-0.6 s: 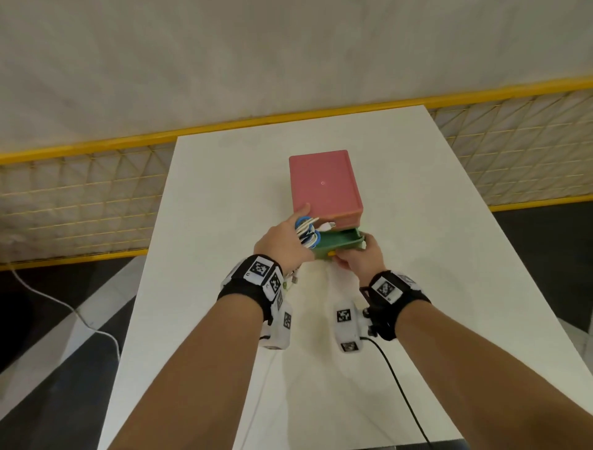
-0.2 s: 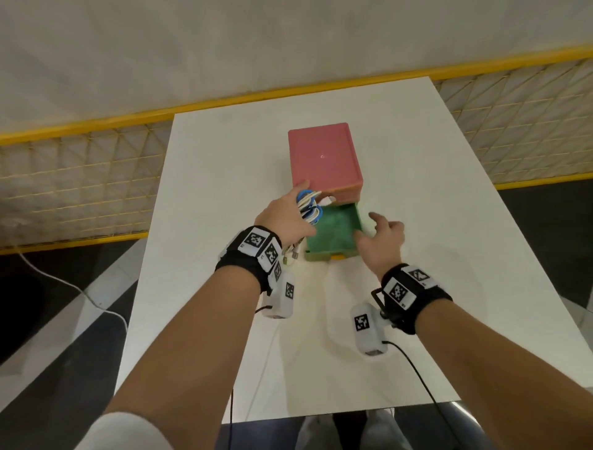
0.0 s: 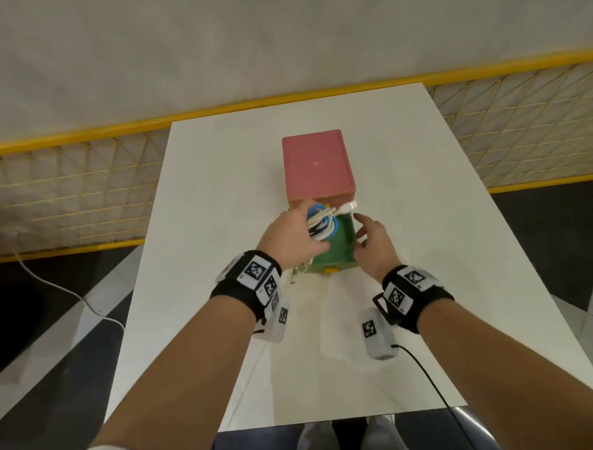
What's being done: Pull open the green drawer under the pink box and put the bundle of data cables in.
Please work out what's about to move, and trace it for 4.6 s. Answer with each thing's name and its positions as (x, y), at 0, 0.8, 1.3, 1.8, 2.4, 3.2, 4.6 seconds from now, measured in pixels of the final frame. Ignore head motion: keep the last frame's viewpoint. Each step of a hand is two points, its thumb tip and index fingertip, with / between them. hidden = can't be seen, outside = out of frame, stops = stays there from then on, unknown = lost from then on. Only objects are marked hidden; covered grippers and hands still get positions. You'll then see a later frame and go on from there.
green plastic drawer: (336, 248) (336, 248) (336, 248) (336, 248) (336, 248) (336, 248) (326, 237)
bundle of blue, white and black data cables: (322, 223) (334, 225) (332, 222) (327, 221) (329, 223) (331, 222) (322, 228)
left hand: (325, 243)/(324, 215) (335, 240)/(321, 225) (331, 240)/(312, 221) (333, 246)/(313, 215) (335, 249)/(313, 217) (329, 241)/(311, 218) (309, 246)/(319, 226)
right hand: (358, 244)/(356, 215) (346, 249)/(336, 218) (341, 250)/(336, 223) (334, 250)/(329, 210) (350, 251)/(330, 217) (357, 251)/(335, 219) (341, 249)/(329, 226)

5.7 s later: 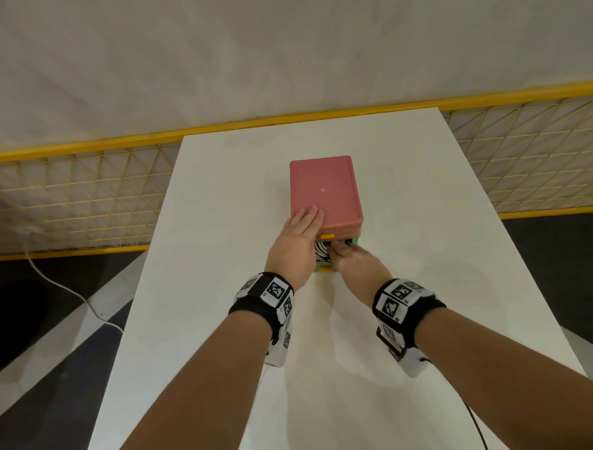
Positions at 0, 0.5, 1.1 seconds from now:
right hand: (353, 275)/(337, 259) (347, 273)/(338, 264) (329, 269)/(359, 228)

